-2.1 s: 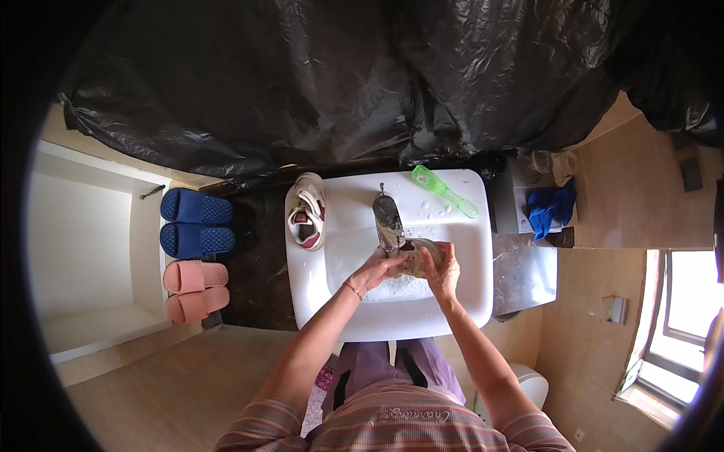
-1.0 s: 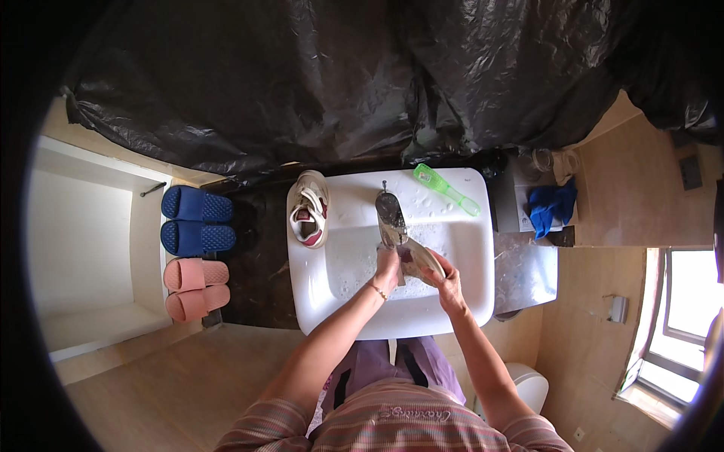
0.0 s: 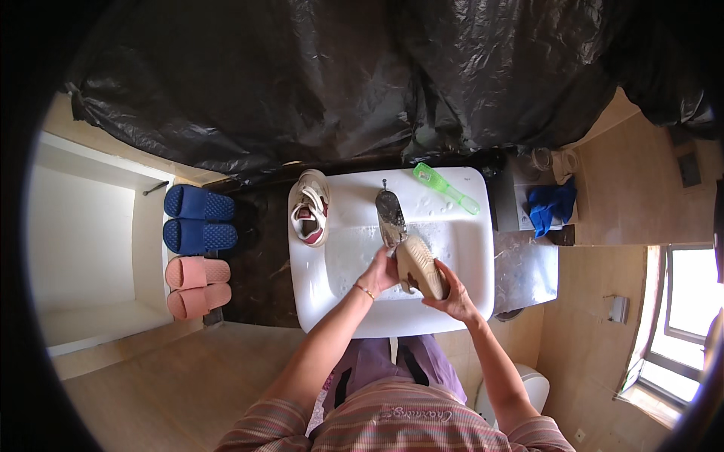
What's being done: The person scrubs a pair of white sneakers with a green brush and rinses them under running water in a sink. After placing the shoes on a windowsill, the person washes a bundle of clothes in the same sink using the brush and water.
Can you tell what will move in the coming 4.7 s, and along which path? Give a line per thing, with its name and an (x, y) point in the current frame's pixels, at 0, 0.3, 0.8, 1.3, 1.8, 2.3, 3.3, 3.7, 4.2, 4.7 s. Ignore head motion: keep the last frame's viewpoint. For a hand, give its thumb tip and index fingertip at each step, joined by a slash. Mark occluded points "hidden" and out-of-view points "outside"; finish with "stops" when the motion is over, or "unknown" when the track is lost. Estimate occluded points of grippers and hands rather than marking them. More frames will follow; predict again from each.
white sneaker with maroon trim: (421, 267) (412, 272) (419, 273) (411, 262) (417, 263) (462, 263) (498, 264) (504, 267) (512, 268) (512, 268)
white sneaker with maroon trim: (310, 208) (310, 208) (310, 208) (310, 208) (310, 208) (306, 206) (404, 254) (412, 247) (416, 251) (409, 268)
left hand: (395, 239)/(412, 245) (399, 243)/(408, 251) (397, 251)/(409, 255) (399, 255)/(401, 252) (362, 240)/(362, 245) (293, 198)/(306, 203) (393, 247)/(392, 248) (393, 244)/(393, 243) (401, 244)/(399, 247) (407, 251)/(401, 251)
right hand: (424, 300)/(435, 260) (435, 298)/(426, 259) (454, 254)/(441, 252) (429, 242)/(437, 235) (424, 245)/(440, 220) (468, 244)/(491, 224) (524, 261)/(525, 233) (520, 274)/(514, 264) (510, 274)/(498, 279) (420, 255)/(405, 264)

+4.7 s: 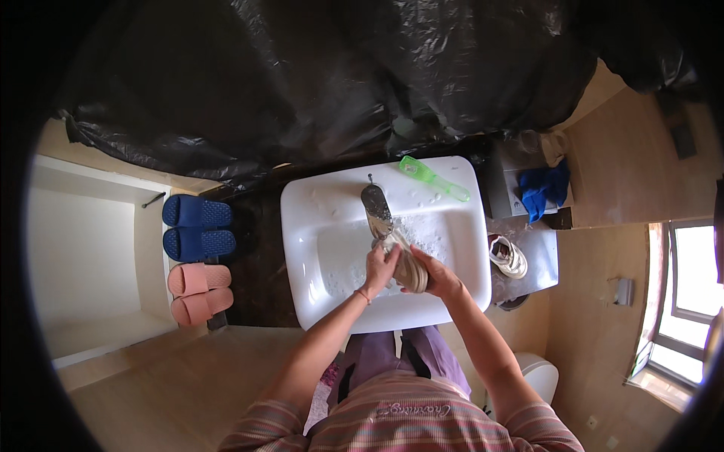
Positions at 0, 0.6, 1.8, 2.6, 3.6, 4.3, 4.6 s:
white sneaker with maroon trim: (403, 261) (401, 262) (385, 278) (386, 275) (410, 262) (422, 259) (425, 262)
left hand: (401, 244)/(395, 244) (378, 235)/(392, 236) (347, 264)/(361, 258) (346, 254)/(367, 252) (372, 252)/(391, 248) (385, 226)/(416, 239) (403, 236)/(416, 247)
right hand: (414, 247)/(400, 257) (405, 272)/(408, 242) (398, 228)/(388, 239) (399, 248)/(397, 256) (464, 208)/(429, 214) (432, 237)/(412, 226) (428, 240)/(411, 222)

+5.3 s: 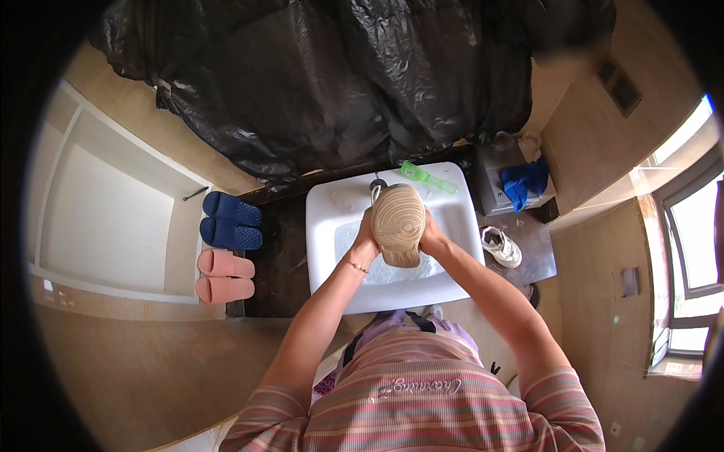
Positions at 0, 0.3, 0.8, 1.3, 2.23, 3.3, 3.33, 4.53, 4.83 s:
white sneaker with maroon trim: (398, 225) (396, 229) (397, 236) (399, 241) (372, 220) (380, 232) (382, 233) (404, 249) (395, 241)
left hand: (383, 196)/(401, 198) (381, 205)/(395, 205) (392, 213)/(401, 213) (389, 218)/(397, 221) (357, 208)/(376, 204) (358, 214)/(374, 204) (359, 216)/(375, 206) (388, 200)/(407, 212) (374, 191)/(401, 203)
right hand: (400, 208)/(390, 205) (401, 210)/(391, 209) (392, 224)/(387, 224) (388, 241)/(386, 221) (403, 200)/(390, 209) (408, 197)/(402, 200) (408, 197)/(402, 200) (400, 200)/(391, 207) (402, 203)/(385, 204)

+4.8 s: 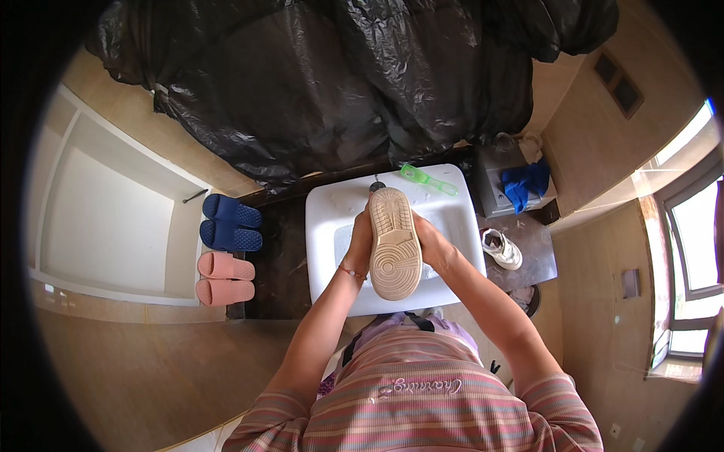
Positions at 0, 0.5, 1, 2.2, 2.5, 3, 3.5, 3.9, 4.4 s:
white sneaker with maroon trim: (395, 244) (406, 243) (406, 254) (416, 256) (415, 260) (410, 267) (411, 268) (414, 231) (435, 224)
left hand: (373, 194)/(401, 206) (385, 205)/(399, 205) (382, 202)/(393, 212) (400, 231)/(400, 228) (404, 235)/(400, 235) (403, 237)/(404, 243) (393, 230)/(400, 235) (373, 208)/(387, 209) (390, 206)/(404, 207)
right hand: (402, 206)/(385, 206) (410, 200)/(396, 214) (406, 206)/(392, 225) (391, 249)/(408, 230) (395, 251)/(414, 241) (394, 254)/(411, 252) (399, 235)/(404, 248) (440, 202)/(405, 213) (450, 205)/(437, 200)

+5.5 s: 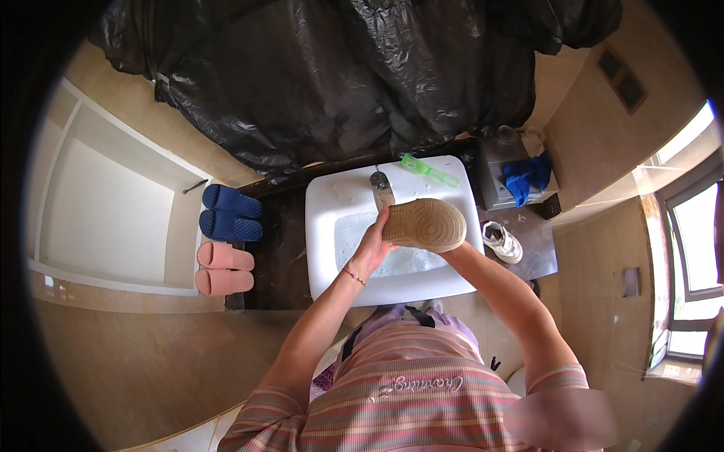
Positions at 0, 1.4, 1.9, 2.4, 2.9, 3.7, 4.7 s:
white sneaker with maroon trim: (502, 243) (502, 243) (502, 243) (502, 243) (502, 243) (493, 243) (411, 236)
white sneaker with maroon trim: (423, 225) (528, 277) (636, 331) (659, 298) (666, 297) stops
left hand: (382, 207)/(402, 211) (492, 277)/(499, 279) (500, 259)/(506, 260) (533, 273)/(536, 272) (527, 285)/(526, 282) (490, 236)/(479, 237) (381, 221)/(407, 225)
right hand: (404, 232)/(404, 213) (531, 292)/(520, 293) (640, 342)/(642, 332) (670, 298)/(666, 291) (650, 301)/(647, 298) (590, 294)/(588, 294) (443, 189)/(422, 200)

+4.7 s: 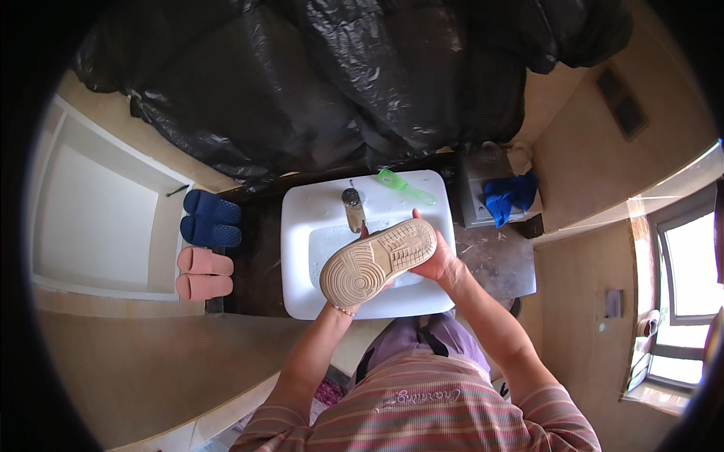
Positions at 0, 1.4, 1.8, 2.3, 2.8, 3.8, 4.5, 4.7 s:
white sneaker with maroon trim: (378, 261) (370, 250) (391, 240) (389, 247) (385, 256) (402, 260) (388, 201) (401, 216)
left hand: (352, 240)/(379, 245) (344, 239)/(364, 229) (350, 222)/(371, 222) (349, 201)/(372, 204) (357, 213)/(374, 211) (371, 214)/(388, 223) (345, 205)/(359, 197) (352, 215)/(367, 206)
right hand: (416, 212)/(393, 224) (396, 206)/(370, 210) (396, 201)/(374, 208) (380, 194)/(383, 212) (372, 196)/(374, 218) (373, 208)/(378, 230) (419, 198)/(387, 208) (414, 194)/(387, 201)

